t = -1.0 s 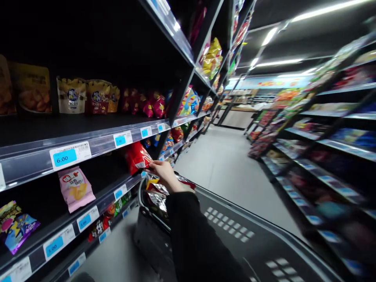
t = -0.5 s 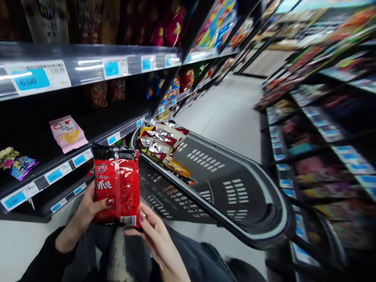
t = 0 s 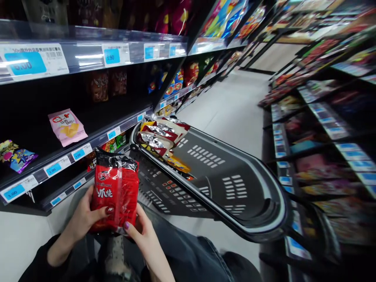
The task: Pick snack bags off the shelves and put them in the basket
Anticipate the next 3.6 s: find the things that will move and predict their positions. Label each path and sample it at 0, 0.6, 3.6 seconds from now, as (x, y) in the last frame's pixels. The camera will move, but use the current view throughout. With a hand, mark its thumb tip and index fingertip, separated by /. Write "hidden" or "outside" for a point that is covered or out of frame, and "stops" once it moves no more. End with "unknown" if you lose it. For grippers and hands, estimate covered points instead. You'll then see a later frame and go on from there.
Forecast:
red snack bag with black edges: (115, 193) (116, 198) (111, 179)
left hand: (110, 206)/(107, 188) (105, 221)/(104, 190) unknown
right hand: (122, 220)/(121, 200) (118, 230)/(121, 202) (103, 212)/(119, 183)

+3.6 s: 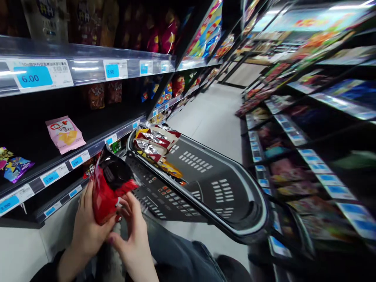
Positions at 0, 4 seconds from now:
orange snack bag with black edges: (96, 96) (108, 198)
right hand: (105, 223)/(119, 191) (128, 206)/(119, 187)

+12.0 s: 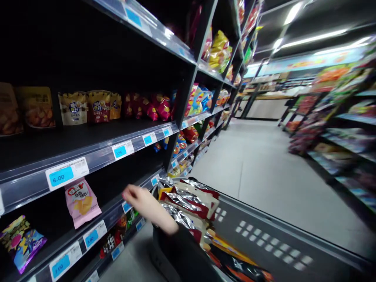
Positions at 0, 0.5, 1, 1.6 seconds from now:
orange snack bag with black edges: hidden hidden (143, 216) outside

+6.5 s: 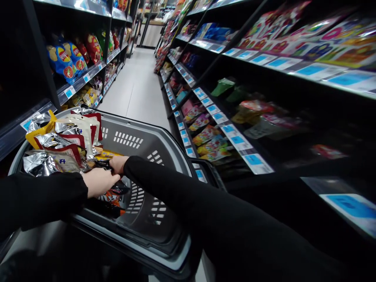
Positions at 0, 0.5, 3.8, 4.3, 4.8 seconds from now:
orange snack bag with black edges: (110, 182) (110, 177) hidden hidden (66, 212)
right hand: (114, 174)/(114, 168) (122, 174)/(119, 168) unknown

